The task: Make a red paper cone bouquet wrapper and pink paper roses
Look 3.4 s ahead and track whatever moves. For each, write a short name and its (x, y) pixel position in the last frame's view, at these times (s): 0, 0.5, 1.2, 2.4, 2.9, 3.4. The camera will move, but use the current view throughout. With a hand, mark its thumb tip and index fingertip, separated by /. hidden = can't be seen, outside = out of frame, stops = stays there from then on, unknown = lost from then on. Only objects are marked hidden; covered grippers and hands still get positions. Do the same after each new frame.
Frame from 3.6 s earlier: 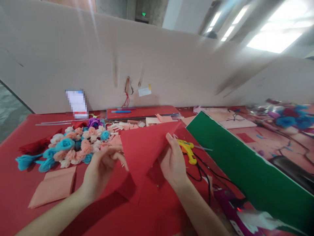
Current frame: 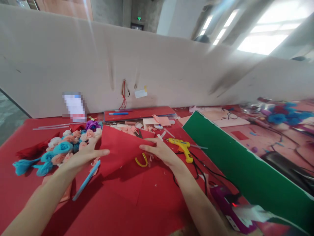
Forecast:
red paper cone: (120, 149) (112, 139) (99, 125) (102, 133) stops
yellow-handled scissors: (142, 157) (141, 150) (146, 141) (142, 156) (142, 157) (143, 158)
left hand: (111, 148)/(110, 133) (105, 141)/(100, 126) (92, 130)/(84, 117) (98, 135)/(93, 125) (97, 133)/(91, 120) (95, 134)/(87, 119)
right hand: (138, 146)/(138, 147) (142, 153)/(143, 145) (146, 147)/(148, 134) (134, 161)/(128, 155) (134, 157)/(132, 154) (132, 158)/(131, 154)

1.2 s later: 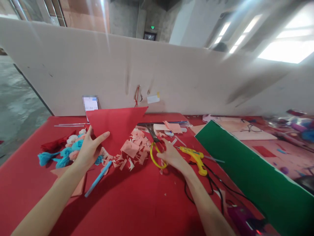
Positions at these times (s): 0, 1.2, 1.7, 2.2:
red paper cone: (116, 127) (118, 135) stops
yellow-handled scissors: (156, 146) (156, 161) (156, 161) (156, 163)
left hand: (110, 131)/(103, 118) (115, 136)/(109, 126) (115, 134)/(108, 121) (113, 135)/(106, 120)
right hand: (157, 153)/(159, 140) (147, 165)/(141, 158) (148, 160)/(145, 158) (145, 162)/(143, 158)

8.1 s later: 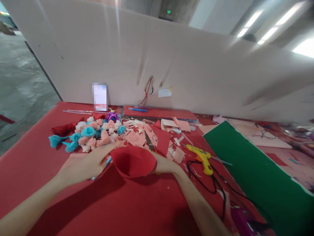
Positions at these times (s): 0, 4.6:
red paper cone: (133, 161) (106, 194)
left hand: (106, 158)/(122, 142) (100, 230)/(102, 160)

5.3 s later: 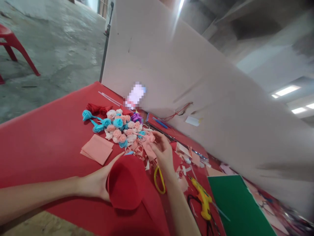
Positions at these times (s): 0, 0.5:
red paper cone: (127, 182) (127, 192)
pink paper rose: (149, 138) (132, 165)
left hand: (117, 208)/(125, 151) (111, 218)/(131, 162)
right hand: (150, 142)/(152, 132) (132, 169)/(127, 159)

